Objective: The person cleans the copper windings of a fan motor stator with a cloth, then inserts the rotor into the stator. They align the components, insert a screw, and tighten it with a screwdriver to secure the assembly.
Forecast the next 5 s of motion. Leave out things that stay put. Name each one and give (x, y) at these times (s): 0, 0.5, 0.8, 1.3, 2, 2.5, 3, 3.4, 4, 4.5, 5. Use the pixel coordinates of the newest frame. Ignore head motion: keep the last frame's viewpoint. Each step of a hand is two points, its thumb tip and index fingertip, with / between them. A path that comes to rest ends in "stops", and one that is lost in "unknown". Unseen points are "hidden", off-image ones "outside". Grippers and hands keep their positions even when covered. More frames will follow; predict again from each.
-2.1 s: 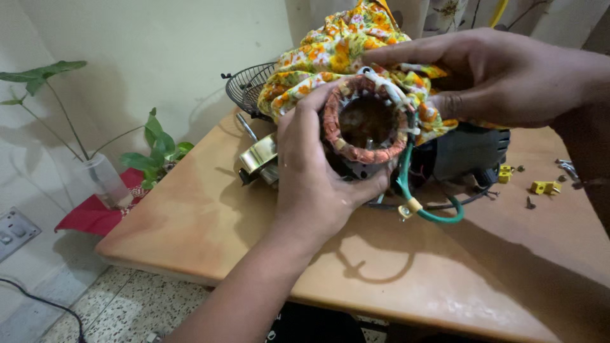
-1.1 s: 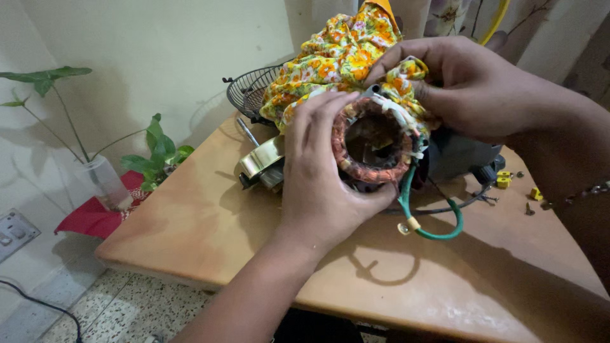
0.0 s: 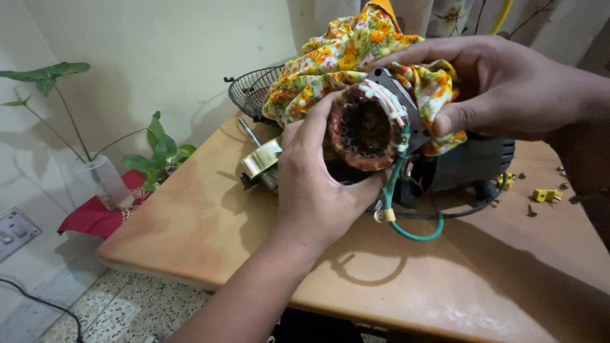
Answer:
motor stator with copper windings: (374, 125) (388, 133) (392, 134) (415, 154) (422, 157) (411, 140) (408, 148) (416, 145) (431, 94) (426, 94) (402, 120)
yellow floral cloth: (353, 59) (355, 61) (360, 61) (378, 65) (347, 74) (374, 65) (355, 69) (361, 65) (353, 66) (350, 64) (369, 59)
left hand: (393, 168)/(348, 95) (396, 184)/(362, 101) (401, 179)/(370, 96) (416, 187)/(378, 84) (420, 190)/(395, 109) (404, 177)/(386, 95) (413, 179)/(371, 108) (414, 177)/(370, 107) (342, 120)/(341, 114) (356, 135)/(334, 106) (395, 164)/(364, 121)
right hand: (437, 129)/(379, 69) (417, 80)/(402, 81) (421, 44)/(403, 58) (472, 25)/(412, 24) (409, 90)/(397, 93) (445, 41)/(424, 36) (441, 92)/(411, 86) (447, 87)/(426, 83) (462, 42)/(446, 50) (457, 40)/(441, 49) (446, 39)/(420, 45)

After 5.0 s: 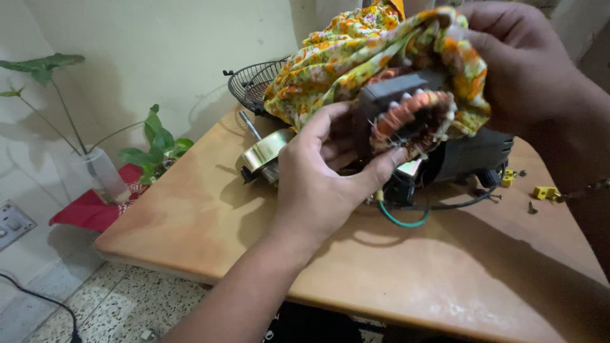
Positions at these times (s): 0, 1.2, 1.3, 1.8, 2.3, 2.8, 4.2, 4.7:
motor stator with copper windings: (405, 114) (401, 122) (403, 121) (394, 97) (387, 111) (387, 109) (357, 98) (363, 101)
yellow floral cloth: (372, 52) (350, 61) (352, 59) (372, 42) (346, 56) (346, 56) (363, 42) (363, 41)
left hand: (398, 159)/(367, 115) (405, 162)/(372, 106) (404, 164)/(372, 106) (395, 152)/(354, 104) (402, 157)/(362, 97) (395, 148)/(362, 88) (362, 131)/(332, 92) (373, 138)/(331, 85)
right hand: (451, 32)/(424, 38) (434, 103)/(397, 75) (443, 100)/(406, 76) outside/(435, 9) (417, 68)/(392, 53) (413, 69)/(386, 60) (427, 82)/(393, 59) (411, 63)/(398, 64)

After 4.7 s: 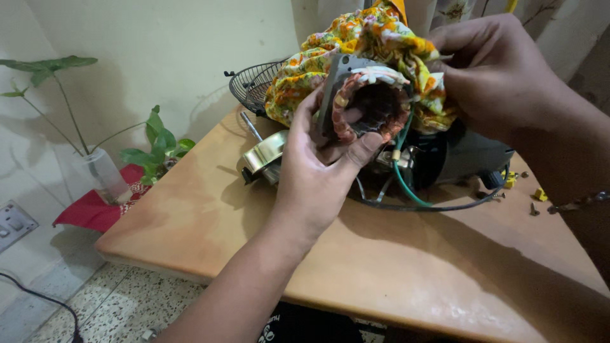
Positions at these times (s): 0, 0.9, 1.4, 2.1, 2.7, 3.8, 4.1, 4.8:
yellow floral cloth: (367, 43) (357, 47) (383, 45) (360, 48) (395, 48) (392, 45) (371, 49) (394, 45)
left hand: (377, 139)/(335, 86) (374, 137)/(370, 115) (369, 132)/(366, 107) (369, 135)/(337, 111) (359, 126)/(339, 106) (370, 133)/(333, 104) (375, 139)/(333, 102) (385, 142)/(337, 91)
right hand: (416, 65)/(402, 66) (426, 81)/(418, 64) (451, 29)/(437, 9) (420, 121)/(401, 97) (453, 24)/(426, 29) (437, 28)/(410, 24) (403, 75)/(393, 71) (442, 13)/(416, 9)

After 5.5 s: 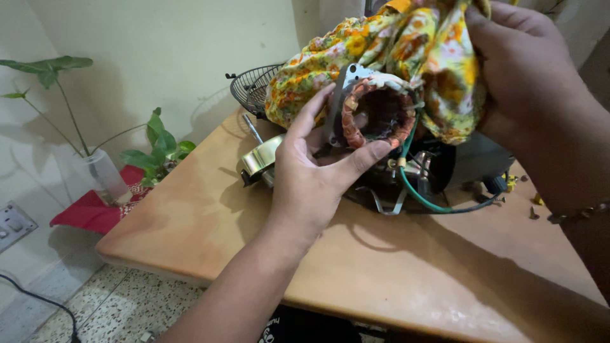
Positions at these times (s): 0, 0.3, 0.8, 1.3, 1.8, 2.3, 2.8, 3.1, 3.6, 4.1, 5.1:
motor stator with copper windings: (375, 111) (380, 112) (378, 109) (397, 113) (355, 121) (383, 129) (397, 147) (392, 144) (388, 140) (388, 144) (380, 157)
yellow floral cloth: (393, 50) (399, 49) (391, 44) (368, 52) (361, 69) (391, 59) (355, 67) (356, 67) (388, 65) (387, 55) (405, 6)
left hand: (384, 146)/(339, 86) (385, 150)/(339, 80) (392, 152)/(339, 73) (395, 156)/(350, 85) (387, 140)/(347, 98) (397, 165)/(340, 94) (417, 189)/(344, 96) (407, 186)/(337, 96) (398, 184)/(329, 91) (399, 185)/(332, 93) (390, 192)/(330, 110)
right hand: (468, 9)/(435, 7) outside (455, 43)/(420, 50) (444, 61)/(413, 80) (395, 100)/(377, 76) (469, 9)/outside (411, 119)/(390, 107) (396, 107)/(382, 96) (445, 45)/(417, 34) (401, 12)/outside outside

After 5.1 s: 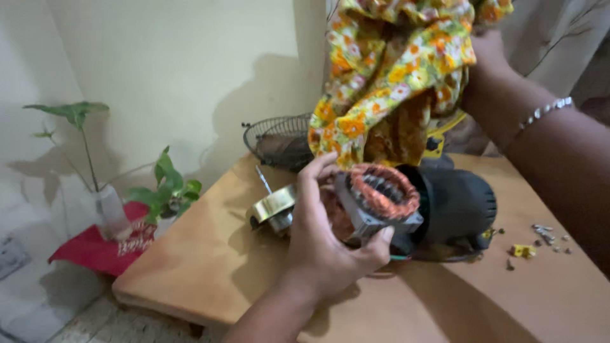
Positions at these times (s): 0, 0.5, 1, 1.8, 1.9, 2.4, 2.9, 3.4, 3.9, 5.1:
motor stator with copper windings: (376, 202) (356, 204) (369, 190) (368, 185) (363, 180) (368, 157) (363, 166) (350, 161) (354, 161) (372, 145)
yellow floral cloth: (396, 76) (526, 64) (578, 99) (524, 154) stops
left hand: (385, 234)/(333, 159) (363, 230)/(315, 160) (376, 219)/(325, 142) (374, 209)/(328, 143) (371, 202)/(328, 144) (341, 179)/(335, 140) (363, 191)/(336, 160) (342, 175)/(324, 163) (359, 181)/(332, 159) (280, 192)/(264, 193)
right hand: (442, 18)/(439, 12) (527, 51)/(519, 44) (503, 131)/(501, 120) (423, 115)/(412, 91) (395, 149)/(376, 113) (378, 194)/(383, 120) (379, 145)/(370, 131) (428, 121)/(419, 100) (363, 200)/(358, 120) (362, 187)/(388, 114)

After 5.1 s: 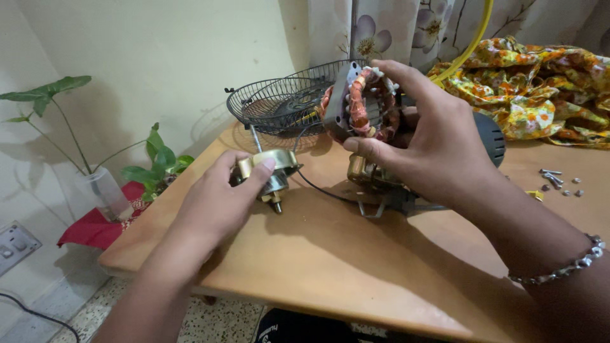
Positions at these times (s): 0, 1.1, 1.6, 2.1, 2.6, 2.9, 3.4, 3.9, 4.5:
motor stator with copper windings: (359, 103) (360, 108) (359, 101) (373, 94) (370, 95) (342, 114) (333, 122) (331, 124) (337, 117)
rotor with brass end cover: (268, 169) (257, 183) (267, 130) (282, 139) (285, 145) (297, 146) (302, 150) (297, 143) (306, 151)
left hand: (269, 164)/(255, 167) (269, 168)/(254, 165) (228, 119)/(276, 111) (248, 132)/(292, 134) (243, 137)/(300, 141) (262, 134)/(311, 140) (281, 135)/(320, 138) (293, 142)/(327, 144) (278, 136)/(323, 142)
right hand: (352, 149)/(374, 66) (353, 152)/(374, 68) (354, 148)/(375, 66) (389, 92)/(361, 80) (383, 102)/(363, 72) (359, 132)/(346, 81) (349, 150)/(341, 84) (347, 160)/(333, 88) (356, 136)/(343, 84)

